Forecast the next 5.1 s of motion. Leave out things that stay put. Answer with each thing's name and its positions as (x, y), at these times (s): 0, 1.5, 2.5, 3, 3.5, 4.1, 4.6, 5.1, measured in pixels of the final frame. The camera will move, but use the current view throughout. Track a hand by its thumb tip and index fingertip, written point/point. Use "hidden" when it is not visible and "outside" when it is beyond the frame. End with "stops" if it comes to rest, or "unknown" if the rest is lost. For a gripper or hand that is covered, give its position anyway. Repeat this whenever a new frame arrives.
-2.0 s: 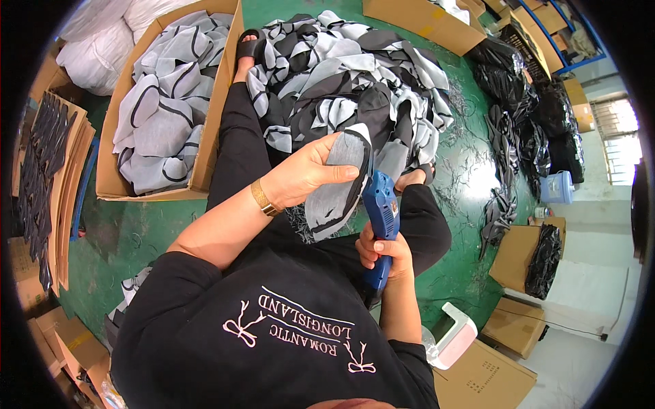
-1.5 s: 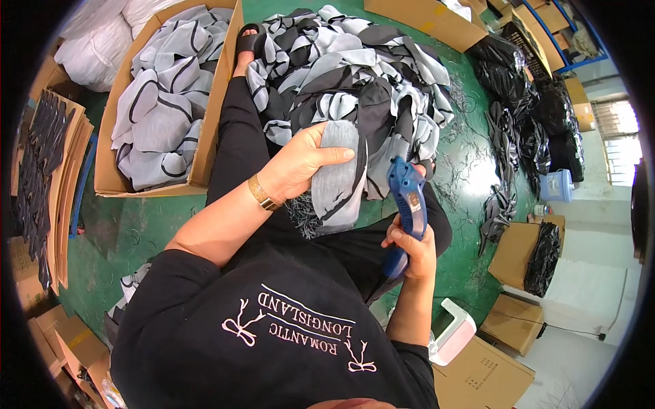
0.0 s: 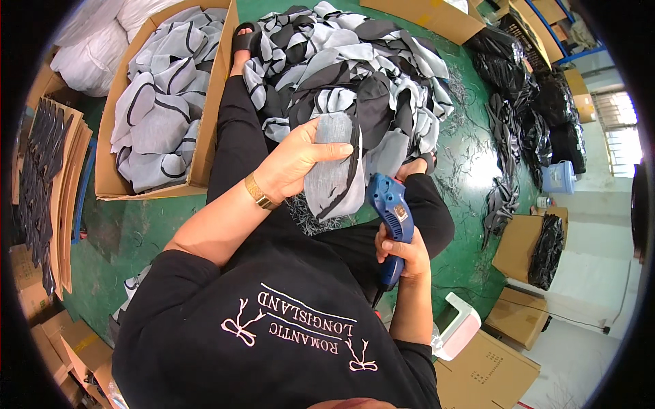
blue electric scissors: (396, 217) (400, 213) (404, 196) (391, 167) (414, 185) (392, 199) (398, 202) (397, 156)
grey fabric piece with black trim: (336, 169) (342, 166) (334, 185) (356, 191) (341, 140) (340, 139) (338, 146) (348, 167)
left hand: (349, 146)/(351, 130) (352, 151)/(348, 148) (343, 186)/(347, 177) (346, 142)/(358, 153) (347, 133)/(351, 125) (350, 143)/(356, 134) (336, 153)/(352, 142) (338, 175)/(357, 166)
right hand: (385, 245)/(383, 236) (389, 240)/(394, 224) (388, 226)/(394, 209) (373, 203)/(381, 181) (396, 214)/(400, 198) (378, 226)/(381, 216) (386, 232)/(389, 219) (379, 186)/(387, 174)

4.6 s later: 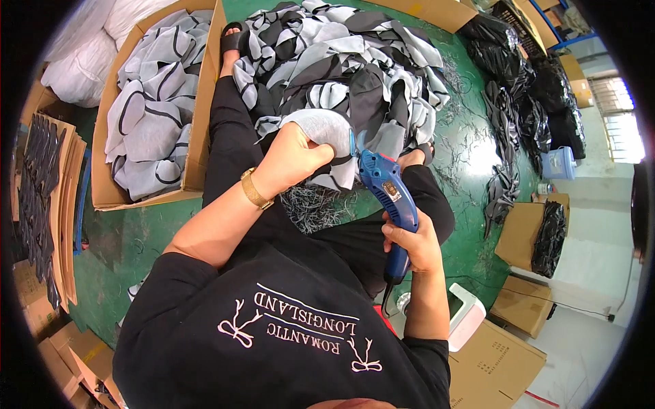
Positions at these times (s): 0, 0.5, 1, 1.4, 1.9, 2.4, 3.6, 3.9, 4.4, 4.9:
blue electric scissors: (395, 197) (391, 150) (379, 154) (389, 212) (388, 198) (371, 148) (388, 203) (390, 204) (388, 183) (418, 150)
grey fabric piece with black trim: (330, 143) (341, 164) (334, 165) (330, 146) (337, 150) (343, 190) (327, 171) (321, 178) (319, 186) (211, 100)
left hand: (328, 150)/(344, 139) (332, 173)/(351, 162) (343, 148)/(349, 141) (337, 150)/(345, 133) (343, 163)/(351, 140) (349, 159)/(354, 157) (326, 147)/(331, 141) (325, 153)/(330, 148) (323, 162)/(331, 159) (153, 112)/(153, 113)
right hand: (384, 229)/(386, 215) (373, 182)/(382, 169) (369, 187)/(372, 175) (384, 241)/(382, 235) (380, 227)/(375, 219) (358, 182)/(368, 166) (382, 234)/(381, 219) (384, 233)/(383, 216) (379, 211)/(378, 195) (409, 173)/(405, 165)

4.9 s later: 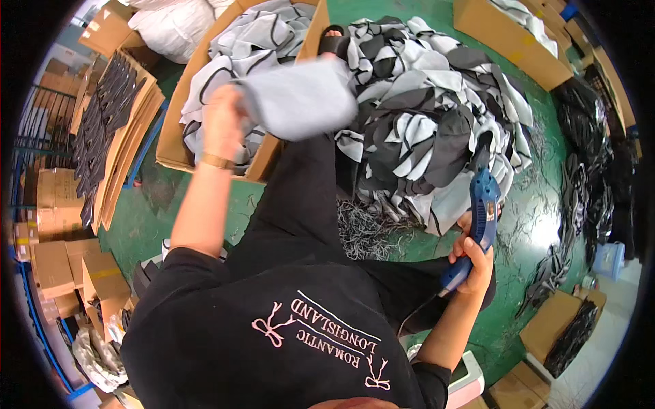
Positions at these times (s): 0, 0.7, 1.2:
blue electric scissors: (484, 217) (480, 212) (467, 205)
grey fabric piece with black trim: (297, 99) (236, 93) (236, 93)
grey fabric piece with black trim: (349, 144) (352, 141) (386, 137)
left hand: (235, 95)/(235, 97) (353, 155)/(349, 162) (360, 129)/(359, 130)
right hand: (467, 239)/(467, 228) (469, 228)/(462, 221) (455, 223)/(453, 218)

